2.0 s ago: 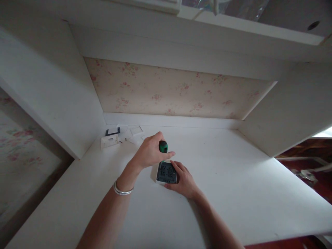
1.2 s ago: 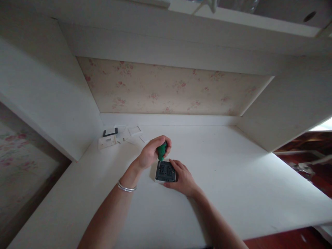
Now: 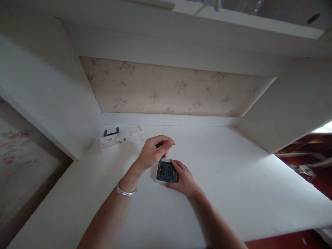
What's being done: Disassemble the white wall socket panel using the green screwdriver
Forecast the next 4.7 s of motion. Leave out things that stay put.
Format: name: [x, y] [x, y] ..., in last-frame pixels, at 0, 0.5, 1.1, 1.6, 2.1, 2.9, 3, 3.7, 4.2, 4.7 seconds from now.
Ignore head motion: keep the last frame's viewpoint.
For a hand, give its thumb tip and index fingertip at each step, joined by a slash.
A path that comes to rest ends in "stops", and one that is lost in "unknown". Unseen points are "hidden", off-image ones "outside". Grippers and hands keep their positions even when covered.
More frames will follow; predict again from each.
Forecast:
green screwdriver: [160, 148] [162, 150] [162, 146] [164, 148] [164, 145] [168, 151] [168, 151] [165, 151] [160, 147] [166, 149]
left hand: [173, 142]/[174, 144] [168, 150]/[174, 140] [177, 144]/[177, 138] [175, 151]/[173, 143] [177, 143]/[173, 144] [175, 143]/[176, 139] [172, 142]/[179, 140] [170, 143]/[176, 138] [175, 147]/[164, 140] [175, 151]/[173, 144]

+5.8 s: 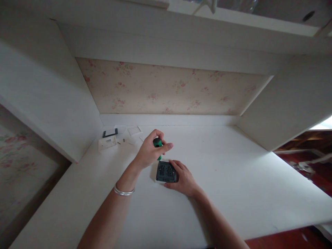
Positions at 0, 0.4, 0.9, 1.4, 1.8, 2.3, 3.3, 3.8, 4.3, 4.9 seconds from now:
green screwdriver: [158, 147] [168, 152] hidden [168, 152] [162, 149] [162, 146] hidden [222, 184] [200, 177] [197, 184]
left hand: [173, 146]/[163, 141] [169, 146]/[173, 141] [174, 148]/[163, 143] [168, 141]/[171, 139] [173, 148]/[162, 140] [167, 135]/[160, 136] [217, 198]/[216, 187] [161, 182]/[158, 155] [162, 188]/[161, 160] [164, 190]/[162, 161]
right hand: [166, 186]/[168, 160] [166, 186]/[169, 160] [166, 186]/[169, 160] [167, 186]/[169, 160] [166, 186]/[168, 160] [167, 186]/[169, 160] [179, 192]/[176, 183] [184, 168]/[186, 163] [183, 170]/[182, 161] [195, 180]/[181, 170]

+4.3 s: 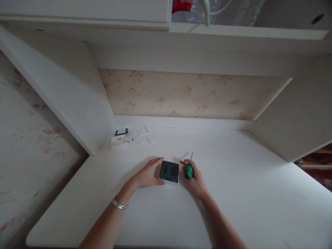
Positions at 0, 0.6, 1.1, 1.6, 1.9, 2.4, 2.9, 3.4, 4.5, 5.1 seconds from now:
green screwdriver: [189, 169] [190, 177] [187, 173] [176, 178] stops
dark square socket module: [170, 172] [170, 172] [170, 172] [169, 172] [168, 173] [169, 169] [167, 163] [166, 163] [165, 162] [163, 161]
left hand: [163, 184]/[164, 158] [164, 187]/[165, 160] [165, 186]/[166, 160] [163, 184]/[165, 160] [163, 185]/[164, 159] [162, 181]/[163, 158] [160, 163]/[163, 158] stops
right hand: [184, 170]/[184, 161] [197, 182]/[183, 170] [185, 174]/[183, 163] [177, 188]/[174, 162] [177, 185]/[172, 160] [176, 182]/[172, 158] [172, 174]/[173, 155] [170, 175]/[171, 155] [169, 173]/[169, 155] [169, 171]/[167, 153]

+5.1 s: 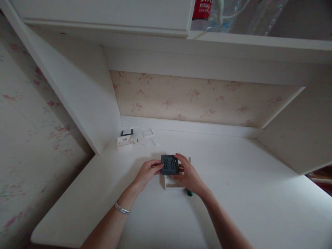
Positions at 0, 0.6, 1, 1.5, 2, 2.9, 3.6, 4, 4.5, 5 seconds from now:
dark square socket module: [170, 165] [169, 164] [167, 161] [162, 157] [160, 157] stops
small metal screw: [163, 163] [163, 163] [161, 160] [156, 157] [154, 156] stops
left hand: [165, 166]/[165, 163] [164, 165]/[165, 162] [162, 162]/[162, 159] [155, 159]/[154, 155] [154, 159]/[151, 155] [154, 158]/[154, 155] stops
right hand: [176, 176]/[174, 157] [176, 175]/[173, 157] [174, 171]/[170, 154] [166, 167]/[165, 149] [164, 167]/[162, 150] stops

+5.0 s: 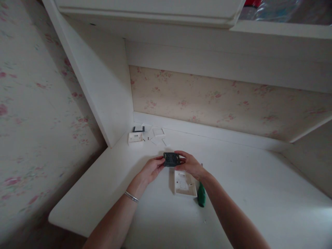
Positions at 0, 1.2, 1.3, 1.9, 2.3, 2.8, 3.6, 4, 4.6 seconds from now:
dark square socket module: [171, 160] [170, 160] [171, 160] [171, 162] [169, 161] [171, 159] [173, 158] [168, 155] [150, 144]
small metal screw: [178, 159] hidden hidden hidden hidden hidden hidden [177, 143] [171, 148]
left hand: [165, 161]/[167, 156] [168, 158]/[167, 157] [168, 158]/[167, 157] [166, 155]/[167, 157] [161, 152]/[163, 155] [165, 146]/[165, 148] [170, 161]/[167, 154] [165, 159]/[165, 157] [147, 150]/[148, 150]
right hand: [176, 169]/[174, 153] [175, 166]/[174, 154] [176, 160]/[174, 155] [175, 157]/[174, 158] [174, 157]/[172, 156] [176, 153]/[173, 153] [174, 152]/[175, 155] [178, 140]/[176, 143] [172, 150]/[171, 150]

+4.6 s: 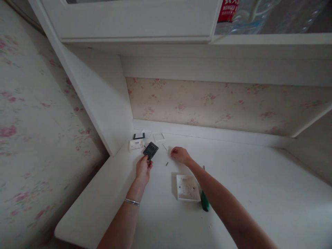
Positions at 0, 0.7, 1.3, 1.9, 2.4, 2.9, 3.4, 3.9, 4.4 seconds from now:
dark square socket module: [150, 150] [156, 151] [173, 146] [176, 139] [180, 138] stops
white square socket back box: [188, 188] [188, 188] [188, 188] [188, 188] [188, 188] [187, 174] [181, 148] [168, 142] [163, 143]
left hand: [148, 156]/[148, 156] [152, 156]/[153, 156] [169, 149]/[169, 149] [174, 135]/[173, 136] [183, 160]/[183, 158] [191, 187]/[188, 185] [182, 155]/[183, 156] [166, 147]/[166, 149] [157, 150]/[161, 147]
right hand: [173, 154]/[172, 154] [179, 155]/[176, 155] [219, 183]/[214, 184] [215, 183]/[211, 182] [215, 183]/[211, 182] [216, 185]/[211, 184] [217, 184]/[212, 184] [217, 185]/[212, 184] [220, 186]/[215, 186]

